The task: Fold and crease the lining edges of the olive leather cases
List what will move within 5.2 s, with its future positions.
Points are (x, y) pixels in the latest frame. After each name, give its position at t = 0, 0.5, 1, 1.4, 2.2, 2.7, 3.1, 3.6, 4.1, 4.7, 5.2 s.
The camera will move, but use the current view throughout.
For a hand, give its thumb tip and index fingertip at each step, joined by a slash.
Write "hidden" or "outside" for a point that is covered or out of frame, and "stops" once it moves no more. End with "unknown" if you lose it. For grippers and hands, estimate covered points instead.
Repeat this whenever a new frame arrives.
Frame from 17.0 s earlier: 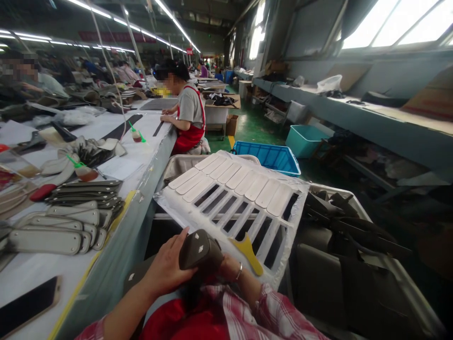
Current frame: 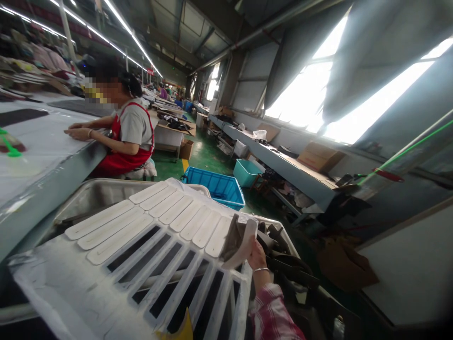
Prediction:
white oblong base panel: (243, 246) (193, 245) (85, 310) outside outside hidden hidden outside outside hidden outside
olive leather divider pocket: (232, 239) (169, 288) hidden hidden hidden hidden hidden hidden hidden hidden hidden
right hand: (257, 229)/(247, 232) (187, 226)/(178, 235) unknown

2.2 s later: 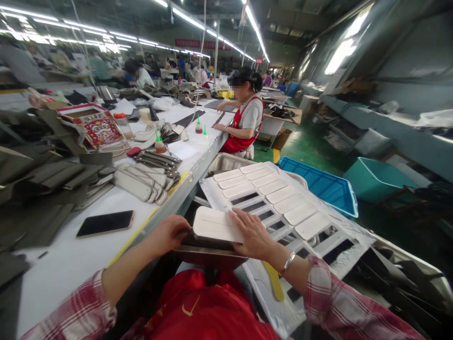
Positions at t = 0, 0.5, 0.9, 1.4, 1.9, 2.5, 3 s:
olive leather case: (209, 258) (205, 256) (204, 256) (205, 256) (204, 261) (198, 255) (195, 258)
white oblong base panel: (219, 226) (213, 232) (208, 236) (208, 232) (208, 242) (205, 241) (211, 243)
left hand: (185, 234)/(189, 232) (185, 227)/(184, 220) (185, 227)/(182, 229) (185, 222)/(179, 228) (184, 233)/(181, 221) (214, 264)/(216, 248) (216, 267)/(232, 248)
right hand: (235, 243)/(229, 212) (221, 244)/(211, 220) (220, 254)/(211, 225) (228, 244)/(215, 226) (230, 257)/(215, 234) (223, 255)/(213, 229) (251, 250)/(243, 242)

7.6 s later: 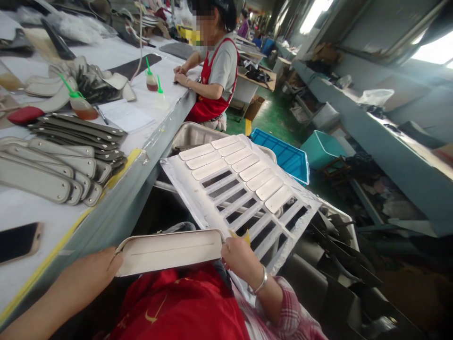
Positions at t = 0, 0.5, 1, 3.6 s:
olive leather case: hidden (176, 251) (179, 251) (167, 256)
white oblong base panel: hidden (176, 247) (179, 247) (167, 252)

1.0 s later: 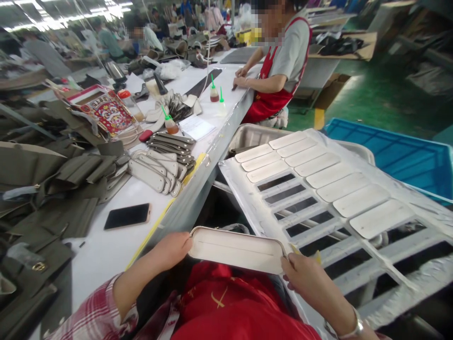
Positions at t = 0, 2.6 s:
olive leather case: (237, 253) (226, 254)
white oblong base panel: (237, 249) (226, 251)

